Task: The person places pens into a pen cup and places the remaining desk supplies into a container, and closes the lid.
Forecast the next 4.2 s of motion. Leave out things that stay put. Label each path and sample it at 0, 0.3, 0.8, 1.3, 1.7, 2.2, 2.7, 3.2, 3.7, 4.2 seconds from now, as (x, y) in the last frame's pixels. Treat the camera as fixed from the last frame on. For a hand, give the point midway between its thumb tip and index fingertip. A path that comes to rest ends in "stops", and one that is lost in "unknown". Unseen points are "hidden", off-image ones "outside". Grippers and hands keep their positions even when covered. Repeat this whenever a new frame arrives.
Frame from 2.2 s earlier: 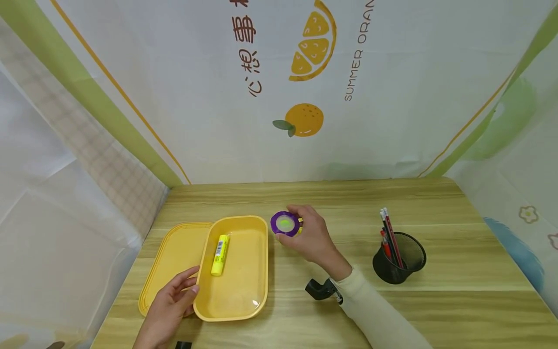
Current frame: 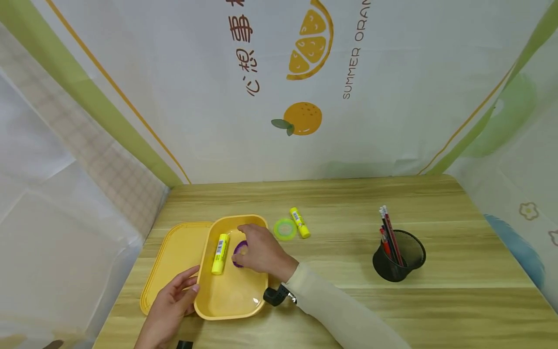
right hand: (231, 243) (231, 241) (234, 238) (250, 229) (266, 220) (284, 220) (292, 221) (295, 219) (296, 215) (292, 214)

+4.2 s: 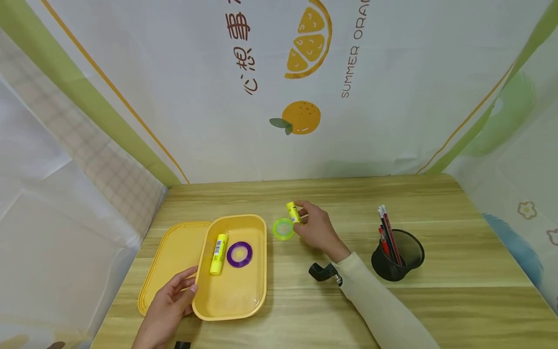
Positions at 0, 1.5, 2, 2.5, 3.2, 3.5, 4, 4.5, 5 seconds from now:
yellow glue stick: (295, 215) (257, 240) (239, 256) (233, 267) (222, 286) stops
right hand: (291, 214) (251, 235) (232, 252) (224, 263) (221, 270) (221, 267) (228, 255) (244, 231) (265, 215)

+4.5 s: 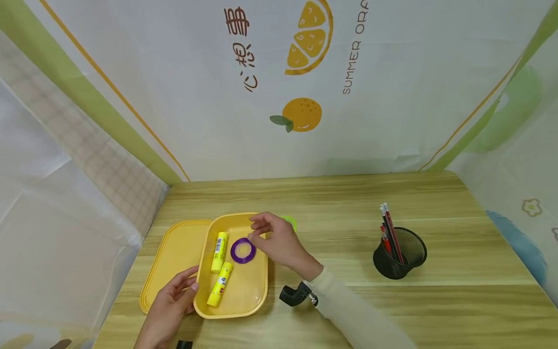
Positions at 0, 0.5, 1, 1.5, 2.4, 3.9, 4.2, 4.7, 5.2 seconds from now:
green tape roll: (289, 224) (289, 224) (289, 224) (284, 225) (284, 226) (279, 227) (281, 225) (274, 226) (253, 242)
right hand: (245, 229) (266, 213) (273, 217) (274, 223) (277, 226) (269, 227) (272, 226) (263, 226) (246, 240)

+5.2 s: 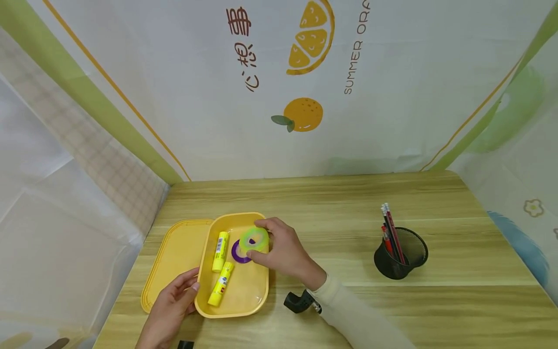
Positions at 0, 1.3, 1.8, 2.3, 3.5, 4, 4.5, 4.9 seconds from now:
green tape roll: (255, 241) (242, 271) (250, 282) stops
left hand: (194, 277) (194, 276) (194, 277) (194, 277) (160, 273) (142, 278) (137, 280) (138, 283)
right hand: (247, 239) (231, 272) (233, 268) (236, 261) (256, 257) stops

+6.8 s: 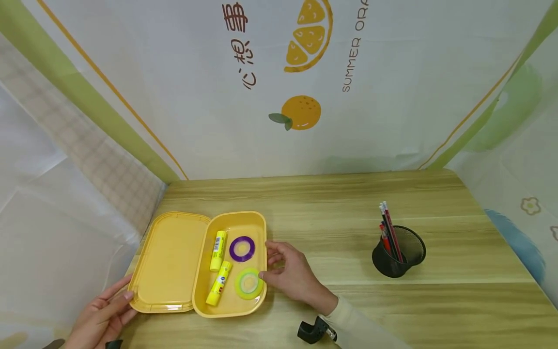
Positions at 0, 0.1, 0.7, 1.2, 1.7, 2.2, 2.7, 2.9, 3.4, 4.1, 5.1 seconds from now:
yellow hinged container lid: (170, 262) (169, 261) (166, 258) (164, 257) (168, 255) (181, 253) (206, 246) (212, 248) (221, 252) (223, 255) (229, 257)
left hand: (127, 287) (126, 286) (118, 284) (116, 282) (127, 277) (152, 274) (188, 274) (204, 276) (232, 284) (191, 261) (192, 267)
right hand: (257, 260) (258, 260) (259, 255) (255, 249) (249, 240) (240, 239) (235, 238) (233, 237) (235, 240) (244, 242) (258, 245)

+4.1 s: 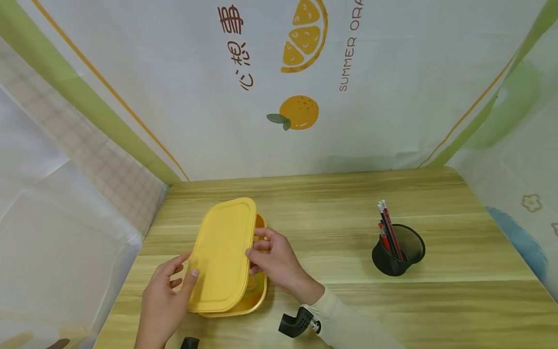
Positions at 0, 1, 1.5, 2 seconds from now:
yellow hinged container lid: (222, 255) (229, 256) (231, 260) (231, 263)
left hand: (191, 261) (192, 267) (195, 271) (196, 275)
right hand: (243, 242) (257, 245) (258, 248) (260, 251)

